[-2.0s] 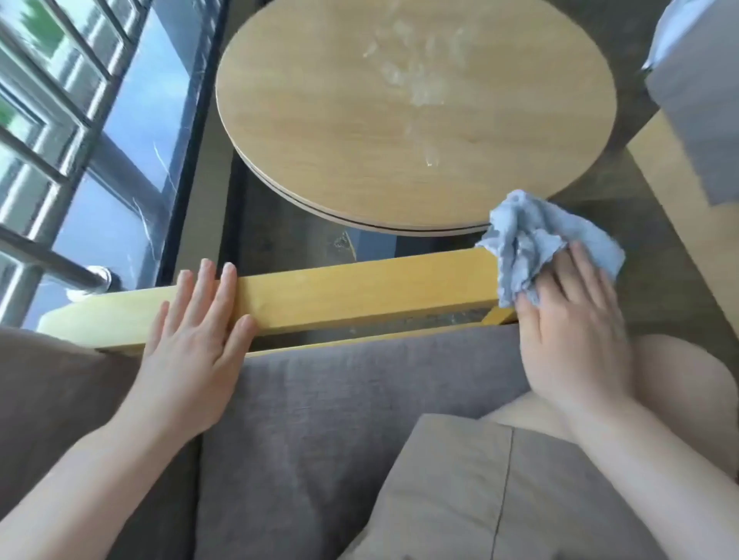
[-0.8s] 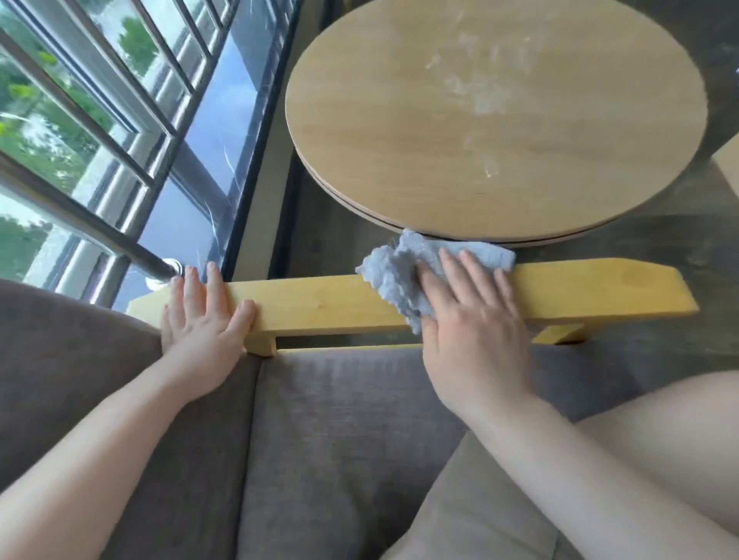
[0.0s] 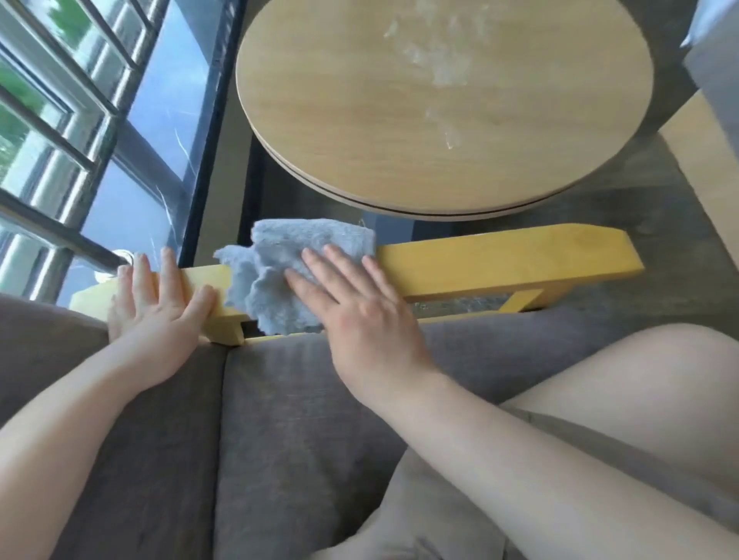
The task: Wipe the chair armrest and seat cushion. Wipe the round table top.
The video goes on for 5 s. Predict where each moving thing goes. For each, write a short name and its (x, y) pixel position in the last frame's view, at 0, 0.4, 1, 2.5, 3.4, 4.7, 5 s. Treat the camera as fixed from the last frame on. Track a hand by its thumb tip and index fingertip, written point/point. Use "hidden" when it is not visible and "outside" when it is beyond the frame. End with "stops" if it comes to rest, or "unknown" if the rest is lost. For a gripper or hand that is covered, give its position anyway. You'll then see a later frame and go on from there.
light blue cleaning cloth: (293, 268) (563, 239) (523, 246) (554, 133) (548, 152) (348, 140) (361, 142)
left hand: (210, 284)/(181, 255) (299, 285)/(287, 250) (460, 247)/(438, 179) (449, 204)/(398, 187) (587, 88)/(531, 143) (503, 130)/(456, 183) (500, 127)/(454, 181)
right hand: (342, 307)/(302, 268) (565, 292)/(553, 240) (539, 308)/(502, 259) (612, 134)/(573, 128) (609, 135)/(588, 158) (386, 130)/(339, 146) (400, 137)/(355, 151)

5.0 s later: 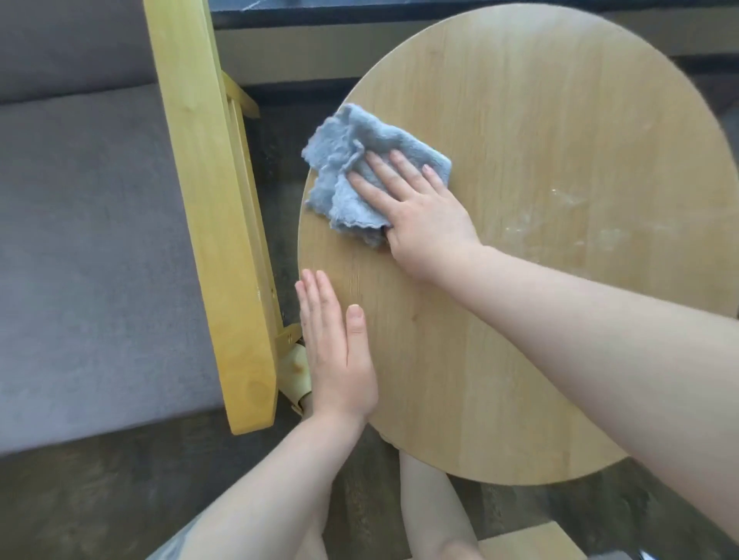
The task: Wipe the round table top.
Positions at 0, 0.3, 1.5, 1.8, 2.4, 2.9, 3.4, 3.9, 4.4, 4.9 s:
light blue cleaning cloth: (369, 171) (392, 374) (557, 434) (580, 407) (641, 357) (707, 275) (632, 313) (552, 403) (551, 392) (448, 341)
left hand: (350, 306)/(315, 268) (370, 318)/(334, 271) (426, 339)/(391, 302) (457, 346)/(437, 296) (459, 347)/(440, 297) (459, 348)/(438, 298) (458, 349)/(435, 298) (450, 355)/(426, 305) (458, 344)/(438, 296) (412, 320)/(395, 275)
right hand: (389, 214)/(356, 165) (384, 433)/(367, 378) (527, 473)/(548, 428) (553, 447)/(579, 391) (601, 381)/(637, 342) (657, 282)/(703, 257) (602, 346)/(625, 304) (539, 448)/(543, 387) (508, 428)/(536, 371) (428, 386)/(423, 328)

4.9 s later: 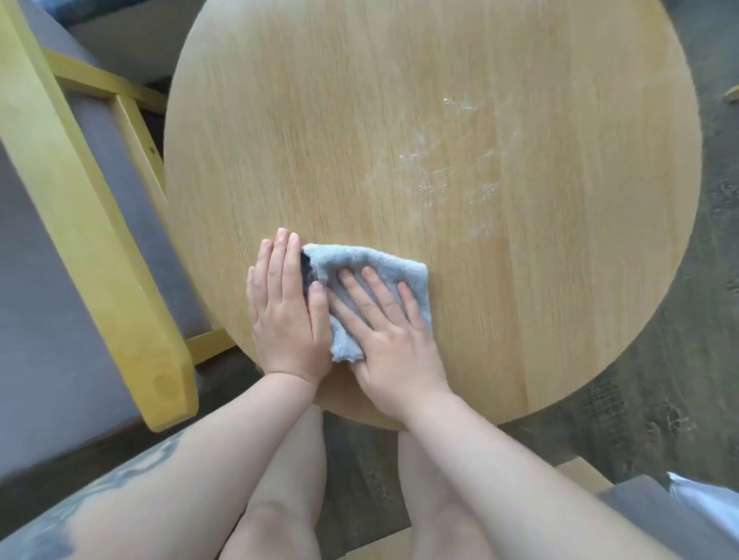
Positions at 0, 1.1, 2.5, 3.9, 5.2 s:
light blue cleaning cloth: (363, 294) (389, 315) (573, 311) (273, 374) (381, 316)
left hand: (310, 280)/(288, 237) (322, 248)/(292, 200) (446, 344)/(438, 292) (200, 332)/(193, 278) (321, 344)/(296, 292)
right hand: (350, 345)/(330, 286) (380, 366)/(351, 307) (541, 355)/(565, 297) (286, 391)/(263, 338) (356, 354)/(343, 302)

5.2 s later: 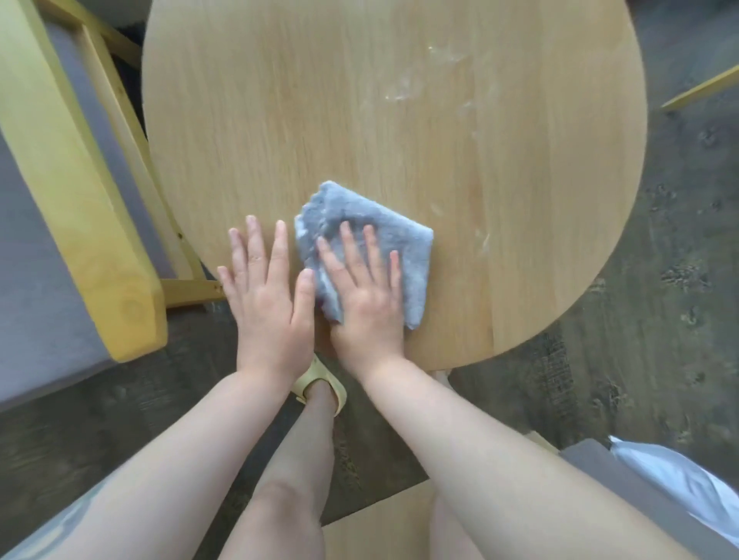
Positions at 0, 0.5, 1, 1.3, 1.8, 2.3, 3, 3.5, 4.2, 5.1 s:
light blue cleaning cloth: (363, 252) (620, 230) (641, 189) (508, 295) (406, 343) (339, 332) (543, 224) (559, 173) (577, 67) outside
left hand: (304, 269)/(279, 221) (450, 291)/(419, 247) (473, 293)/(425, 262) (451, 307)/(414, 269) (325, 337)/(290, 290) (294, 339)/(250, 308) (473, 314)/(434, 269) (535, 261)/(491, 231) (549, 233)/(505, 206) (543, 178)/(495, 158)
right hand: (336, 290)/(326, 236) (586, 253)/(631, 206) (620, 227)/(642, 167) (519, 323)/(500, 283) (428, 390)/(382, 351) (325, 387)/(299, 340) (501, 257)/(513, 205) (549, 226)/(525, 177) (585, 130)/(563, 81) (548, 3)/outside

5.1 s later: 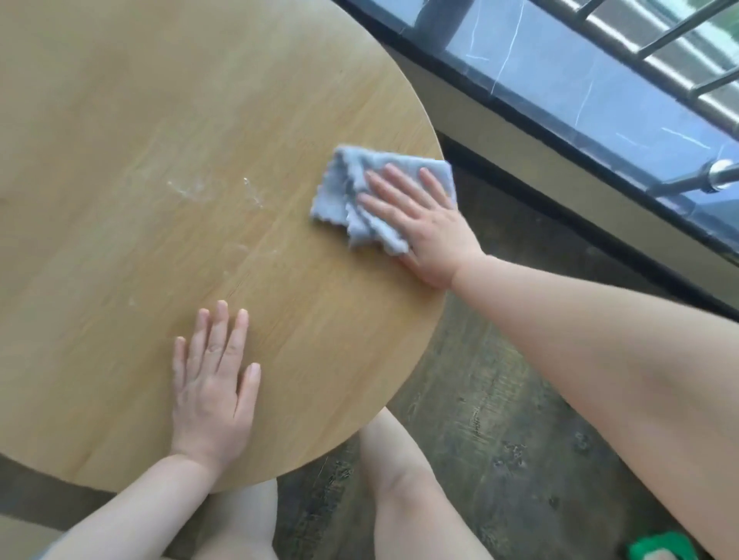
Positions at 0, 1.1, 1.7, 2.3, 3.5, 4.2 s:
light blue cleaning cloth: (382, 196) (278, 352) (226, 322) (25, 372) (352, 359) (338, 304)
left hand: (252, 360)/(238, 307) (193, 394)/(177, 335) (62, 386)/(41, 333) outside (213, 383)/(198, 327) (266, 333)/(223, 294)
right hand: (385, 230)/(363, 190) (288, 395)/(258, 339) (229, 376)/(216, 310) (32, 423)/outside (360, 396)/(329, 356) (346, 348)/(316, 309)

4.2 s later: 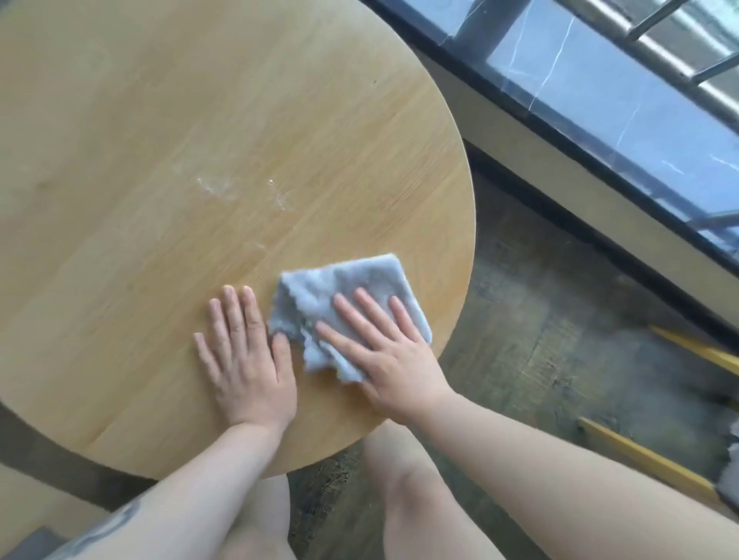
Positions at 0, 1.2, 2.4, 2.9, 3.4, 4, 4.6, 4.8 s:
light blue cleaning cloth: (349, 312) (374, 252) (360, 264) (468, 154) (305, 300) (382, 158) (352, 217) (117, 281)
left hand: (276, 333)/(238, 291) (171, 303)/(154, 254) (215, 305)/(214, 251) (265, 298)/(261, 249) (220, 279)/(196, 236) (156, 305)/(116, 265) (92, 296)/(56, 252) (66, 310)/(36, 264)
right hand: (353, 356)/(326, 314) (349, 303)/(350, 240) (356, 306)/(348, 255) (466, 204)/(466, 160) (318, 330)/(309, 327) (382, 213)/(361, 152) (312, 251)/(348, 195) (138, 321)/(85, 290)

